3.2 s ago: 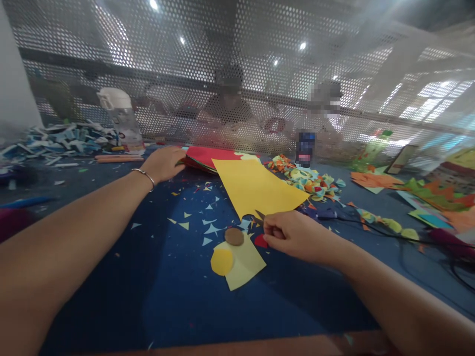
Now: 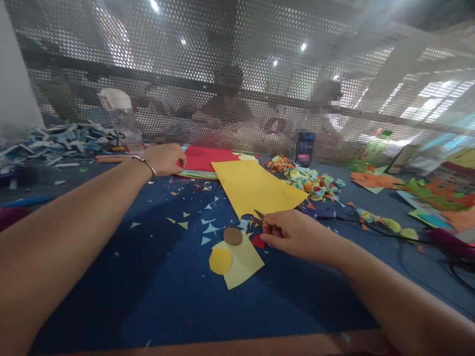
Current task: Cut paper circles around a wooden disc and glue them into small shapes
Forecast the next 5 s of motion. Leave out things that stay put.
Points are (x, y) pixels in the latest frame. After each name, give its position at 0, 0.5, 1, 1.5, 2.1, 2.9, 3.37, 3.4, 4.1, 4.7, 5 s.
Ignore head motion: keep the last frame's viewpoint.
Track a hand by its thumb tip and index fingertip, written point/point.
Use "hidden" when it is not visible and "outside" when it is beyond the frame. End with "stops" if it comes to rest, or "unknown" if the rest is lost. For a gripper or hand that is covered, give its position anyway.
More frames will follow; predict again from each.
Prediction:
yellow paper circle: (220, 260) (220, 260) (220, 260) (258, 216) (257, 209) (258, 209) (260, 204) (260, 204) (261, 201) (260, 198) (265, 203)
left hand: (184, 167)/(180, 168) (239, 251)/(240, 233) (219, 261)/(227, 248) (264, 223)/(257, 215) (269, 218)/(261, 211) (269, 222)/(265, 207) (273, 213)/(259, 200) (273, 213)/(259, 199) (266, 209)/(265, 192) (271, 205)/(260, 194) (271, 208)/(265, 202)
right hand: (266, 238)/(272, 241) (268, 236)/(269, 240) (271, 234)/(274, 237) (268, 221)/(266, 222) (269, 218)/(265, 219) (270, 215)/(271, 220) (270, 210)/(272, 214) stops

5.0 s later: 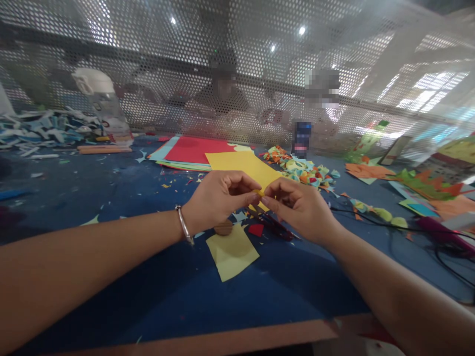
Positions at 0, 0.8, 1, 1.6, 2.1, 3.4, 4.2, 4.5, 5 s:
yellow paper circle: (260, 194) (264, 194) (260, 194) (253, 196) (258, 200) (254, 202) (263, 197) (262, 197) (259, 199)
left hand: (266, 200)/(260, 193) (263, 198)/(259, 194) (263, 202)/(261, 191) (258, 204)/(255, 192) (255, 207)/(253, 194) (260, 196)/(254, 199) (265, 203)/(262, 203) (263, 203)/(261, 205) (265, 211)/(261, 205)

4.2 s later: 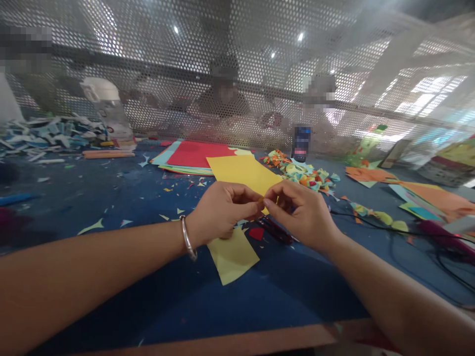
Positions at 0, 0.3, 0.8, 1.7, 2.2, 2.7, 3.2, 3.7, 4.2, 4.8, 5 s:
small folded red paper: (256, 233) (256, 233) (256, 233) (256, 233) (256, 233) (256, 233) (256, 233) (256, 233) (256, 233) (262, 239) (263, 224)
yellow paper circle: (263, 201) (263, 201) (260, 203) (260, 208) (262, 207) (257, 216) (257, 218) (260, 200) (261, 200) (263, 198) (265, 197)
large yellow paper sheet: (246, 173) (246, 173) (246, 173) (246, 173) (246, 173) (250, 181) (211, 135) (204, 162) stops
left hand: (266, 207)/(263, 207) (263, 207)/(262, 209) (265, 214)/(262, 209) (262, 215)/(255, 219) (226, 191)/(235, 178) (218, 167)/(214, 158) (192, 141)/(187, 137) (257, 192)/(255, 193) (261, 220)/(256, 216) (254, 230)/(259, 237) (251, 221)/(257, 225)
right hand: (268, 203)/(269, 206) (267, 203)/(267, 205) (266, 204)/(266, 205) (261, 207)/(265, 210) (266, 207)/(269, 210) (262, 217)/(265, 219) (263, 217)/(266, 220) (265, 202)/(268, 206) (266, 199)/(269, 203) (268, 197)/(272, 200) (271, 197)/(274, 200)

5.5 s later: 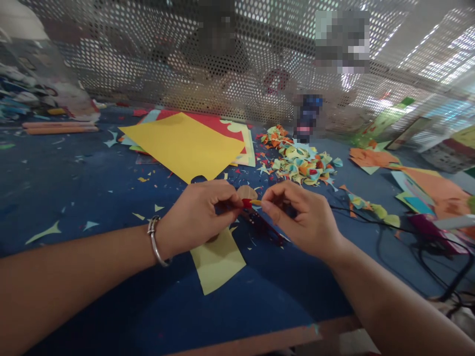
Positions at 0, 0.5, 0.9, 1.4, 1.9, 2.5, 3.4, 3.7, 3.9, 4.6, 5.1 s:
small folded red paper: (246, 204) (253, 207) (251, 208) (254, 208) (249, 208) (249, 208) (254, 212) (251, 212) (250, 211) (252, 206) (255, 206)
yellow paper circle: (256, 203) (254, 208) (252, 206) (254, 205) (252, 205) (253, 205) (256, 208) (252, 214) (250, 213) (252, 209) (254, 211)
left hand: (236, 209)/(240, 211) (253, 205)/(243, 195) (249, 201)/(245, 186) (250, 204)/(243, 183) (250, 204)/(239, 181) (251, 204)/(237, 187) (252, 200)/(238, 191) (252, 209)/(239, 192) (251, 207)/(238, 193) (254, 204)/(244, 203) (254, 205)/(247, 207)
right hand: (264, 206)/(266, 208) (260, 209)/(261, 213) (258, 213)/(257, 209) (258, 207)/(260, 204) (256, 210)/(256, 205) (259, 204)/(261, 203) (261, 210)/(264, 214) (259, 211)/(260, 215) (258, 212)/(257, 215) (258, 209)/(258, 213) (260, 208)/(260, 212)

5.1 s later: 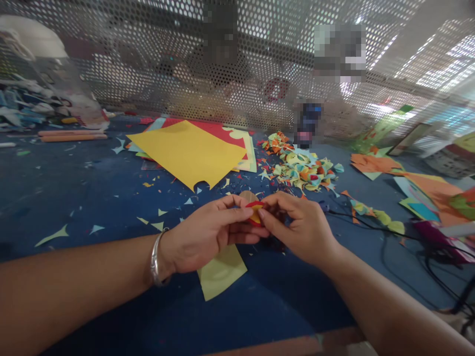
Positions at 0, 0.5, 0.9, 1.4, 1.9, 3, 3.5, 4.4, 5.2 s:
small folded red paper: (256, 212) (256, 207) (255, 206) (252, 208) (251, 209) (254, 212) (250, 203) (244, 195) (243, 191)
yellow paper circle: (255, 216) (255, 211) (254, 211) (252, 211) (251, 212) (253, 220) (246, 209) (242, 202) (239, 197)
blue hot glue gun: (324, 207) (324, 207) (324, 207) (324, 207) (324, 207) hidden hidden (305, 210) (305, 206)
left hand: (255, 210)/(249, 212) (252, 206)/(255, 205) (253, 210)/(245, 212) (256, 213)/(243, 215) (253, 212)/(246, 203) (256, 218)/(254, 211) (252, 208)/(249, 200) (244, 202)/(241, 193) (238, 198)/(241, 189)
right hand: (261, 213)/(261, 217) (262, 211)/(262, 215) (261, 212)/(261, 216) (260, 214)/(259, 215) (259, 216)/(257, 217) (263, 207)/(264, 214) (265, 207)/(263, 202) (313, 215)/(303, 203) (293, 218)/(297, 221)

